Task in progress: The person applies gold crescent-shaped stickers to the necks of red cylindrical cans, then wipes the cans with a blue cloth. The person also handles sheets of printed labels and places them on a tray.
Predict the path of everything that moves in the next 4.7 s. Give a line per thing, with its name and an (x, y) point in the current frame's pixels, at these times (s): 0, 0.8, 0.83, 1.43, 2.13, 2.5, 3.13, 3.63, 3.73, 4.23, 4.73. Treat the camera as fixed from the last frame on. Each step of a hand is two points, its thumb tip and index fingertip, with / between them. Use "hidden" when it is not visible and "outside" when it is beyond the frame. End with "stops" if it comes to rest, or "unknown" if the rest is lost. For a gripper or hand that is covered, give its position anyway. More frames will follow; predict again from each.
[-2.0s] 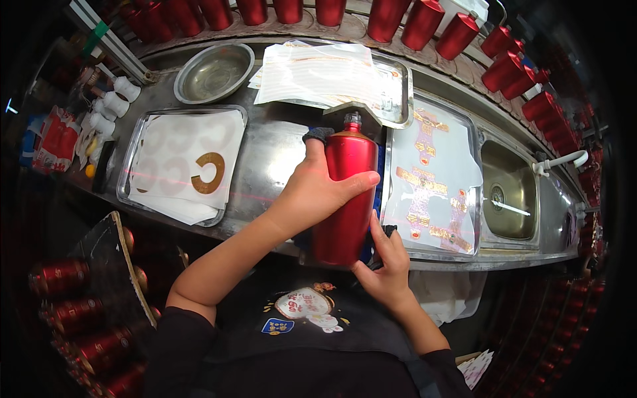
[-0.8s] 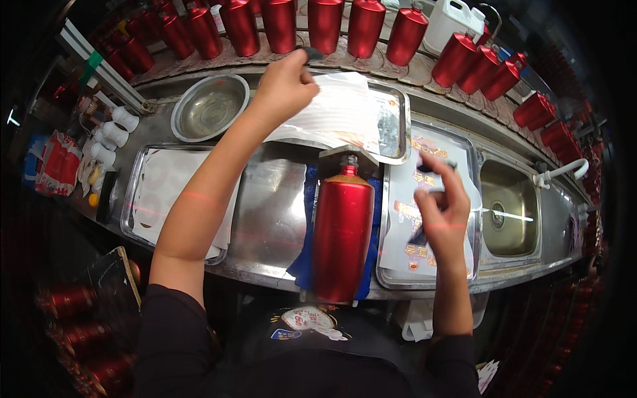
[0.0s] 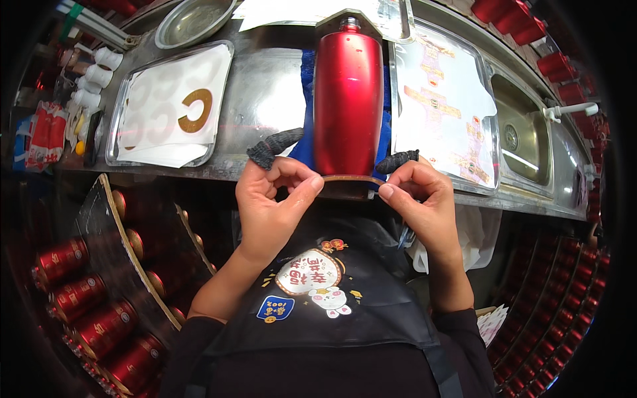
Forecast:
thin gold sticker strip: (351, 178) (361, 169) (362, 169) (365, 169) (367, 169) (368, 170) (366, 166) (357, 166) stops
small blue scraper: hidden (420, 225) (420, 225) (423, 228) (423, 228) (421, 227) (420, 217) (403, 218) (406, 219) (418, 223) (403, 217)
left hand: (317, 178)/(300, 145) (331, 175)/(311, 106) (328, 168)/(308, 104) (329, 160)/(307, 101) (334, 163)/(308, 103) (324, 195)/(326, 165) (336, 194)/(334, 177) (359, 175)/(355, 156) (355, 170)/(343, 128) (329, 189)/(323, 166) (351, 178)/(358, 166)
right hand: (383, 188)/(392, 192) (401, 173)/(406, 181) (402, 172)/(407, 180) (409, 177)/(413, 185) (408, 176)/(413, 184) (405, 176)/(410, 184) (401, 168)/(405, 175) (385, 169)/(391, 174) (384, 170)/(390, 175) (396, 172)/(403, 178) (384, 167)/(390, 171)

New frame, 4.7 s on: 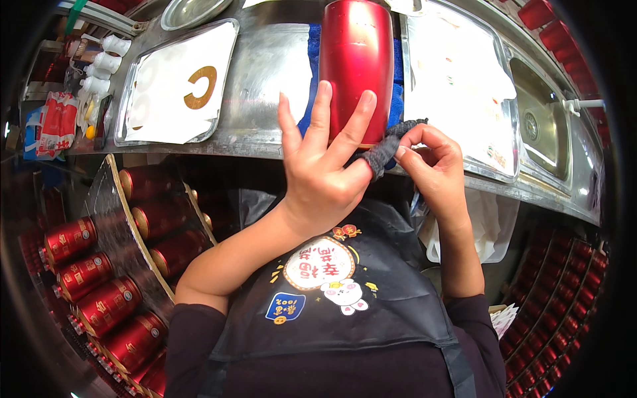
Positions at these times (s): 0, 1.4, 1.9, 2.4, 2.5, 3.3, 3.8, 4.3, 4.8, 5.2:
thin gold sticker strip: (366, 145) (360, 148) (358, 148) (355, 148) (355, 148) (362, 146) (351, 148) (355, 146) (351, 144) (350, 147)
small blue scraper: (414, 204) (422, 213) (408, 202) (420, 219) (421, 217) (411, 200) (421, 218) (419, 204) (410, 204) (420, 214)
left hand: (359, 158)/(366, 146) (336, 167)/(324, 139) (357, 152)/(362, 133) (332, 171)/(318, 142) (331, 169)/(319, 143) (358, 158)/(368, 137) (329, 168)/(314, 136) (333, 163)/(338, 143) (351, 151)/(340, 103) (328, 169)/(317, 142)
right hand: (395, 149)/(401, 153) (397, 155)/(405, 159) (386, 149)/(394, 152) (400, 159)/(407, 163) (402, 156)/(409, 161) (389, 149)/(395, 152) (397, 159)/(404, 162) (396, 151)/(402, 156) (382, 152)/(388, 152) (394, 158)/(401, 161)

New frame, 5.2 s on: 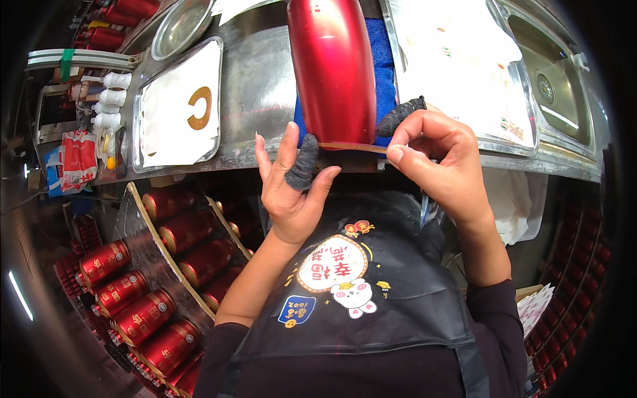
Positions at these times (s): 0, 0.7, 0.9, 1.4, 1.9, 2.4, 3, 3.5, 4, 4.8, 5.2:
thin gold sticker strip: (348, 145) (343, 143) (363, 141) (355, 143) (329, 146) (336, 146) (359, 142) (340, 141) (349, 141) (347, 142) (344, 138)
small blue scraper: (427, 209) (421, 191) (416, 191) (398, 195) (380, 200) hidden hidden (375, 191) (380, 192) (366, 196) (380, 187)
left hand: (335, 169)/(317, 145) (341, 159)/(353, 139) (345, 147)/(348, 115) (335, 173)/(317, 148) (340, 155)/(334, 129) (320, 160)/(305, 135) (331, 167)/(321, 145) (302, 142)/(286, 110) (321, 139)/(292, 97) (339, 178)/(330, 149) (351, 170)/(342, 158)
right hand: (392, 152)/(400, 153) (386, 138)/(392, 140) (384, 139)/(388, 140) (343, 140)/(383, 122) (365, 141)/(378, 122) (320, 156)/(361, 109) (340, 144)/(366, 102) (368, 131)/(375, 100) (371, 132)/(377, 100) (363, 134)/(374, 102) (384, 134)/(376, 106)

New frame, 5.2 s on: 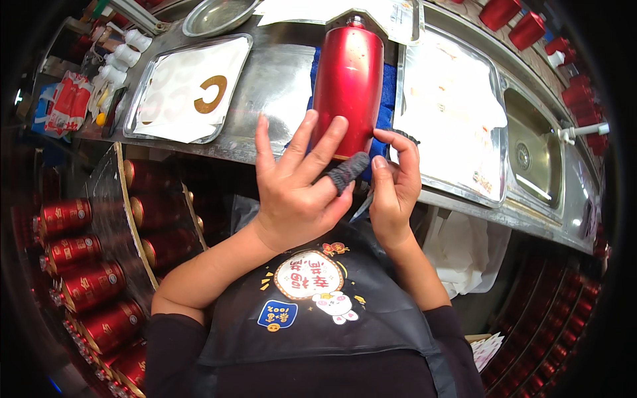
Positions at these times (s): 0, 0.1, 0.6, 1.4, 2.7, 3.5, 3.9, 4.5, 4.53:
red metallic bottle: (348, 90) (348, 91) (344, 92) (365, 98) (363, 106) (362, 108) (363, 111) (370, 106) (371, 106)
thin gold sticker strip: (342, 157) (341, 157) (336, 158) (352, 165) (355, 178) (354, 182) (352, 184) (360, 182) (360, 180)
clear gold-printed label decal: (484, 161) (484, 161) hidden hidden (475, 190) (528, 182) (522, 182) (534, 168) (533, 166)
small blue scraper: (362, 207) (368, 211) (350, 241) hidden (493, 233) (547, 214) (532, 207) (546, 199) (547, 197)
left hand: (341, 186)/(337, 173) (347, 185)/(351, 172) (344, 158)/(345, 98) (354, 165)/(344, 101) (349, 173)/(334, 109) (347, 177)/(333, 116) (348, 185)/(337, 121) (364, 195)/(344, 99) (361, 196)/(341, 99)
right hand: (377, 162)/(376, 137) (384, 169)/(385, 145) (360, 197)/(357, 178) (377, 210)/(371, 186) (501, 194)/(509, 205) (552, 177)/(552, 182) (530, 188)/(530, 191) (555, 156)/(553, 160) (555, 152)/(552, 156)

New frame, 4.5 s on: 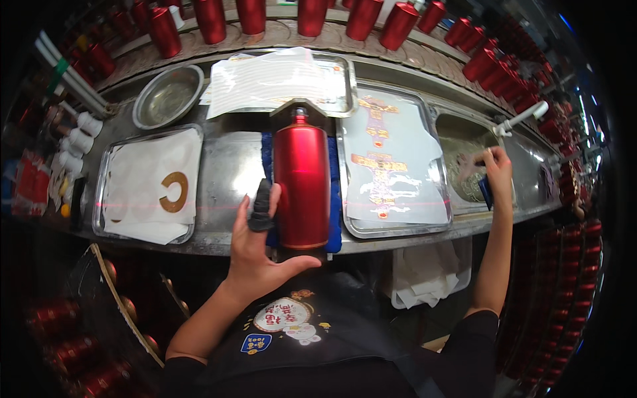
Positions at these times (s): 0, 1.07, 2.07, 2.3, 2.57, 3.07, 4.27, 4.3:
clear gold-printed label decal: (468, 167) (305, 183) (304, 188) (305, 188) (306, 187) (307, 189) (301, 189) (301, 188)
small blue scraper: (486, 191) (363, 263) hidden hidden hidden hidden hidden hidden
left hand: (309, 254)/(277, 189) (267, 206)/(253, 181) (290, 223)/(265, 171) (298, 229)/(292, 179) (299, 235)/(287, 179) (306, 235)/(294, 176) (301, 232)/(278, 168) (301, 233)/(278, 169)
right hand: (484, 150)/(482, 154) (355, 201)/(349, 206) (326, 215)/(330, 167) (311, 228)/(313, 175) (313, 228)/(315, 173) (314, 228)/(318, 167) (320, 236)/(324, 172) (321, 236)/(325, 171)

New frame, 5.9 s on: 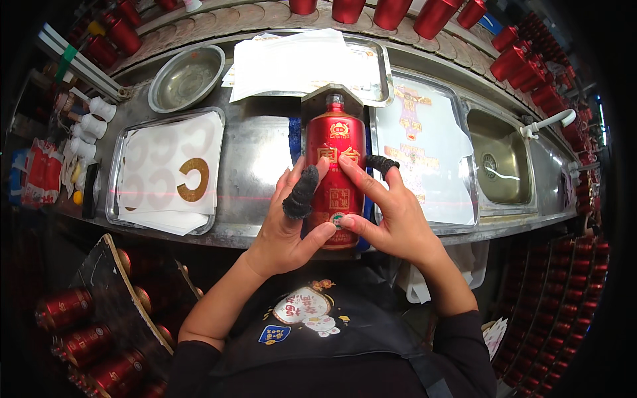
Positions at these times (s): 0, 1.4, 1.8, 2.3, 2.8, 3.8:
left hand: (333, 229)/(322, 169) (323, 215)/(310, 150) (322, 216)/(305, 150) (323, 225)/(304, 150) (324, 225)/(310, 162) unknown
right hand: (342, 225)/(344, 164) (355, 209)/(357, 146) (351, 220)/(356, 151) (353, 217)/(361, 148) (345, 218)/(352, 152) (337, 210)/(340, 148)

